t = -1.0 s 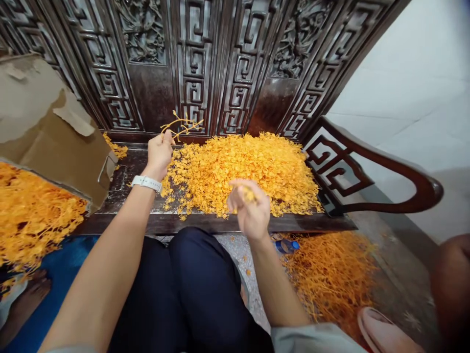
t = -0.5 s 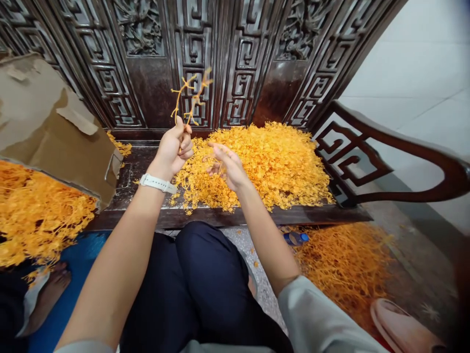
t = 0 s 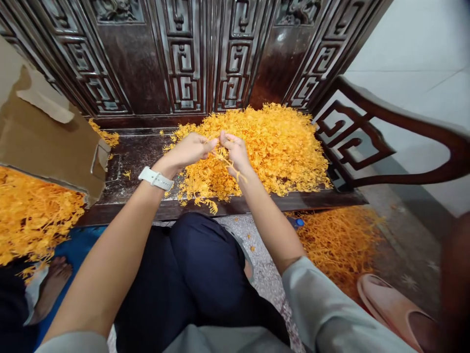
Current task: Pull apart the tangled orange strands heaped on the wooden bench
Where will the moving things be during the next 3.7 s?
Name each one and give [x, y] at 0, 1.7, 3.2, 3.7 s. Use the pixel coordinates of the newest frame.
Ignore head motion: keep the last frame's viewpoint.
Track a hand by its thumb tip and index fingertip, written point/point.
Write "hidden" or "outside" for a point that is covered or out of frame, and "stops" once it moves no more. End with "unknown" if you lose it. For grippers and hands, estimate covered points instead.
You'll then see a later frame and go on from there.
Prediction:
branched orange plastic stem: [225, 160] [234, 78] [137, 85] [166, 88]
left hand: [219, 138]/[207, 153] [225, 110]/[220, 122] [138, 88]/[152, 105] [166, 97]/[172, 115]
right hand: [218, 125]/[220, 139] [243, 95]/[254, 96] [224, 124]/[228, 121] [210, 140]/[208, 162]

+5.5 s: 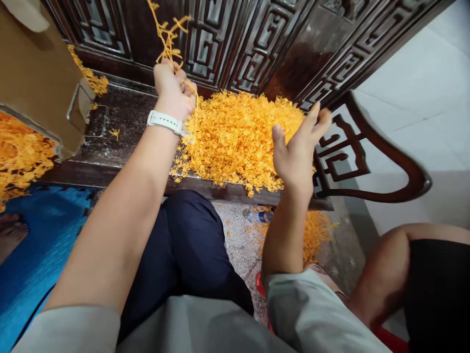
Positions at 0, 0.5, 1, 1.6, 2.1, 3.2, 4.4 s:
branched orange plastic stem: [169, 43] [177, 49] [186, 55] [417, 232] hidden hidden hidden
heap of small orange plastic sprigs: [239, 140] [239, 140] [239, 140] [239, 140] [239, 140] [239, 140] [254, 127]
right hand: [274, 128]/[294, 93] [229, 163]/[227, 172] [276, 131]/[283, 107] [348, 231]/[329, 227] [271, 231]/[267, 229] [179, 175]/[178, 178] [242, 171]/[267, 156]

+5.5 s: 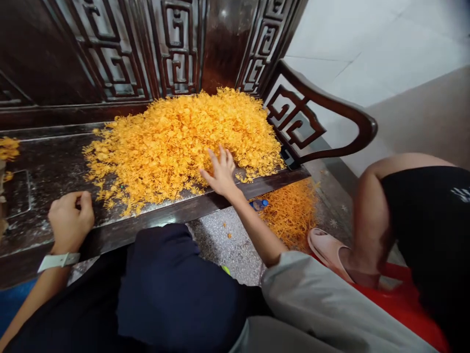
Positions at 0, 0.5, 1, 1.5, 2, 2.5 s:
heap of small orange plastic sprigs: [187, 145] [197, 146] [202, 150] [172, 163] [192, 151] [183, 154]
left hand: [88, 195]/[88, 197] [87, 197]/[90, 200] [83, 200]/[92, 204] [85, 202]/[91, 204] [97, 200]/[96, 201] [93, 201]/[97, 201]
right hand: [198, 169]/[208, 149] [168, 141]/[178, 117] [172, 137]/[177, 127] [127, 220]/[114, 205] [164, 172]/[161, 167] [134, 191]/[141, 186]

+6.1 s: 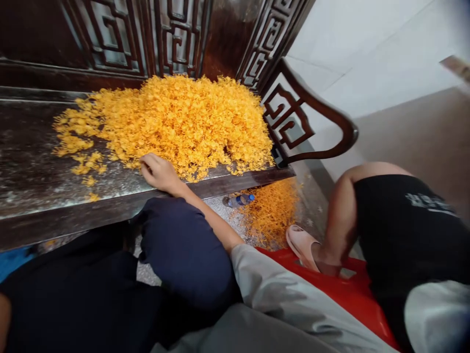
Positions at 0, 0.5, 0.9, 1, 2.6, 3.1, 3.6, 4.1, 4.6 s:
right hand: [142, 164]/[138, 164] [143, 160]/[141, 161] [123, 101]/[118, 103] [118, 101]/[115, 103] unknown

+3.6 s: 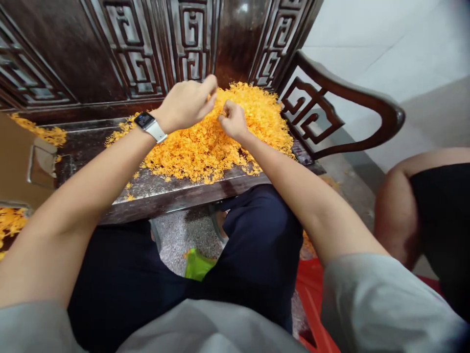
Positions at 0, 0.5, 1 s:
left hand: [215, 108]/[215, 102] [204, 95]/[195, 99] [200, 100]/[196, 99]

